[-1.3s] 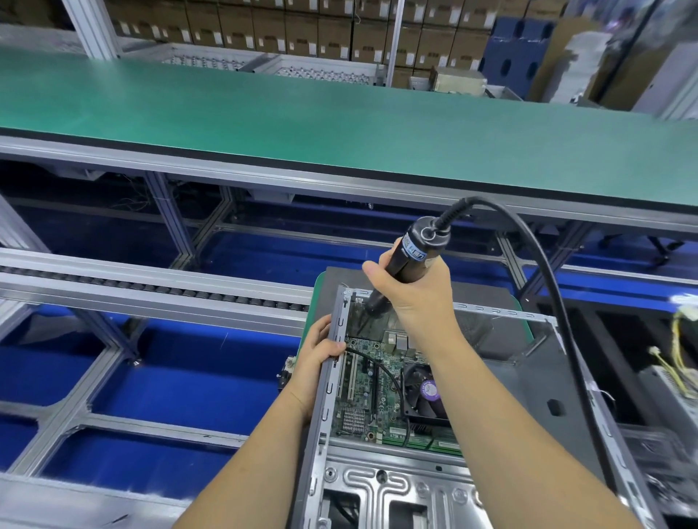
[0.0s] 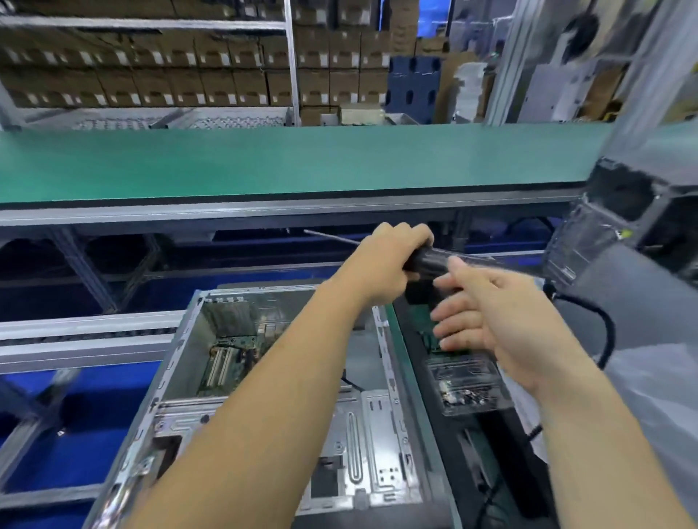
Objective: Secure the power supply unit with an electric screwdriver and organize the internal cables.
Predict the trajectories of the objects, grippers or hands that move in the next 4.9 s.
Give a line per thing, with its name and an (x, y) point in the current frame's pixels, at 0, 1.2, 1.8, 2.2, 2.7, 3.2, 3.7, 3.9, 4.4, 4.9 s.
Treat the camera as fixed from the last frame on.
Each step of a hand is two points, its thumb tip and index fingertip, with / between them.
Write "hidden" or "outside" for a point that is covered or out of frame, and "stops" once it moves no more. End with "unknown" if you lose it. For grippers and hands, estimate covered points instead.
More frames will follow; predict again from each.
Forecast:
black corded electric screwdriver: (458, 265) (464, 397) outside outside outside outside stops
small cluster of black screws: hidden (300, 417) hidden hidden hidden hidden hidden (291, 421) (282, 434) (192, 470)
left hand: (409, 272)/(424, 250) (436, 337)/(441, 326) (183, 432)/(174, 469) outside outside outside (240, 397)/(247, 390) (263, 401)/(266, 389) (251, 415)/(259, 398) (184, 444)/(196, 441)
right hand: (443, 259)/(430, 292) (437, 362)/(442, 376) (197, 518)/(225, 514) outside outside outside (259, 425)/(284, 396) (287, 412)/(308, 403) (287, 426)/(286, 416) (191, 448)/(184, 437)

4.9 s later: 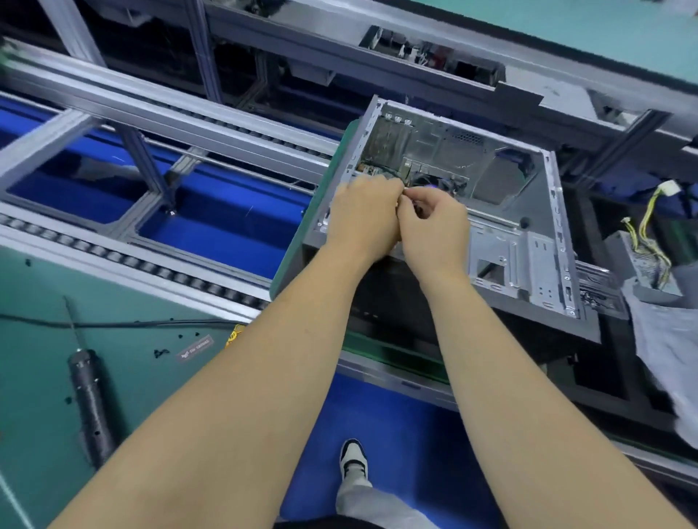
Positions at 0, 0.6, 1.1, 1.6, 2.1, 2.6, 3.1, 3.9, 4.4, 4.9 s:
open metal computer case: (453, 224) (453, 224) (453, 224) (453, 224) (412, 263) (392, 264) (390, 243) (385, 229) (412, 217) (440, 226)
small cluster of black screws: (420, 207) (86, 392) hidden hidden hidden hidden hidden hidden hidden hidden
left hand: (392, 199)/(395, 204) (81, 404)/(81, 392) outside/(8, 422) (361, 148)/(355, 134) (391, 146)/(347, 127) (411, 135)/(397, 97) (420, 161)/(427, 110) (419, 149)/(435, 119) (427, 138)/(435, 104) (383, 134)/(392, 100)
right hand: (403, 201)/(394, 193) (95, 395)/(95, 387) (43, 429)/(43, 419) (390, 140)/(386, 137) (483, 133)/(485, 152) (528, 187)/(544, 216) (531, 202)/(535, 236) (532, 160)/(545, 187) (523, 177)/(539, 193) (541, 182)/(550, 199)

